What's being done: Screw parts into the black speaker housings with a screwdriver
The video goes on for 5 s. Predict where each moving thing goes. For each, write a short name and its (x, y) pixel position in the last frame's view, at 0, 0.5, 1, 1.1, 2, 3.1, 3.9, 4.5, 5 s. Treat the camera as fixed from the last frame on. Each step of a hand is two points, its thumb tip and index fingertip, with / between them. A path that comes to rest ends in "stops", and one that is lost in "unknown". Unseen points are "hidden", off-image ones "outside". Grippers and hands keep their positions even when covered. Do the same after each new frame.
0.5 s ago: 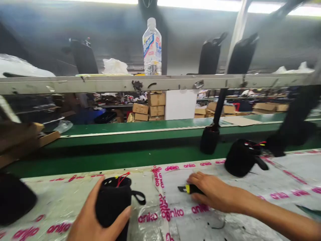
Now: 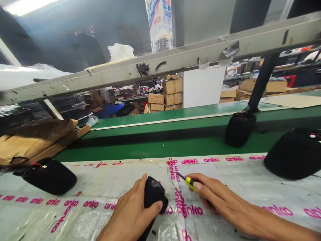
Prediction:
black speaker housing: (153, 201) (156, 207) (155, 208) (156, 209) (154, 203) (153, 207) (153, 203) (153, 203) (145, 215)
yellow and black utility knife: (193, 185) (172, 200) (172, 204) (172, 205) (171, 206) (168, 193) (165, 201) (165, 203) (170, 177)
left hand: (154, 198)/(146, 175) (162, 203)/(149, 178) (159, 200)/(148, 178) (160, 201)/(148, 179) (159, 198)/(144, 180) (157, 195)/(144, 179) (158, 196)/(144, 179) (156, 195)/(143, 178) (151, 198)/(144, 186)
right hand: (201, 190)/(189, 176) (174, 203)/(174, 203) (174, 205)/(175, 206) (174, 206)/(175, 206) (186, 207)/(178, 209) (172, 191)/(176, 195) (166, 199)/(171, 199) (168, 199)/(170, 199) (169, 177)/(169, 181)

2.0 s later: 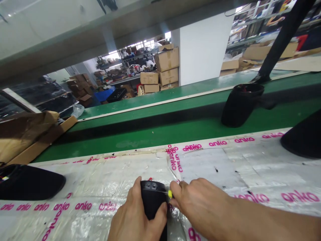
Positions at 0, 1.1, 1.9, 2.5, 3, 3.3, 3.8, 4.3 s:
black speaker housing: (153, 206) (153, 211) (152, 206) (152, 205) (142, 231) (132, 221) (138, 213) (140, 213)
yellow and black utility knife: (173, 195) (169, 184) (166, 192) (166, 193) (170, 170) (164, 180) (157, 192) (159, 193)
left hand: (158, 200)/(139, 177) (156, 199)/(139, 177) (158, 199)/(140, 176) (154, 198)/(139, 176) (147, 212)/(139, 188) (139, 214)/(118, 181) (141, 208)/(125, 181) (142, 210)/(127, 182)
right hand: (191, 202)/(182, 208) (174, 194)/(180, 197) (168, 199)/(173, 198) (170, 198)/(172, 199) (170, 186)/(170, 187) (164, 196)/(168, 198) (157, 204)/(162, 205) (157, 203)/(161, 203)

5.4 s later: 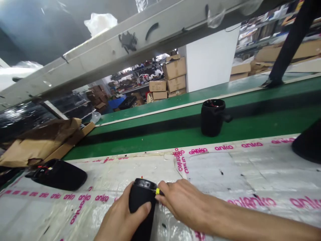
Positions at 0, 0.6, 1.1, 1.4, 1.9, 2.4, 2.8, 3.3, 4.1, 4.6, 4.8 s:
black speaker housing: (143, 206) (145, 205) (146, 208) (146, 207) (147, 204) (143, 205) (132, 211) (128, 206) (125, 216) stops
yellow and black utility knife: (160, 192) (163, 185) (166, 194) (165, 194) (166, 194) (162, 193) (164, 172) (149, 198) (148, 201) stops
left hand: (148, 199)/(139, 181) (146, 203)/(133, 183) (146, 206)/(136, 186) (147, 206)/(136, 186) (147, 207)/(132, 185) (144, 205)/(133, 186) (125, 196)/(120, 185) (129, 197)/(109, 182) (129, 203)/(113, 187) (132, 200)/(111, 190) (134, 200)/(113, 192)
right hand: (159, 199)/(165, 197) (160, 189)/(164, 192) (164, 198)/(169, 200) (163, 199)/(168, 199) (169, 199)/(169, 196) (159, 197)/(165, 194) (158, 176)/(159, 181) (148, 203)/(147, 201) (149, 206)/(147, 208) (153, 203)/(151, 203) (156, 205)/(151, 206)

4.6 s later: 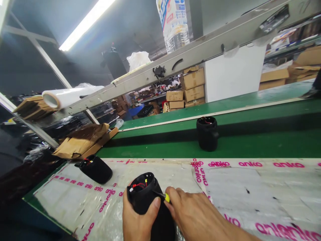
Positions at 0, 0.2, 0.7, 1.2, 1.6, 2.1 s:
black speaker housing: (149, 205) (149, 205) (149, 203) (147, 211) stops
yellow and black utility knife: (169, 199) (169, 201) (168, 201) (166, 205) stops
left hand: (156, 194)/(137, 184) (157, 194)/(139, 186) (159, 195)/(139, 186) (148, 199)/(132, 183) (153, 201)/(135, 182) (151, 202)/(134, 183)
right hand: (172, 203)/(171, 202) (175, 206)/(171, 205) (172, 205)/(169, 204) (170, 206)/(169, 208) (171, 209)/(169, 208) (170, 209)/(168, 209)

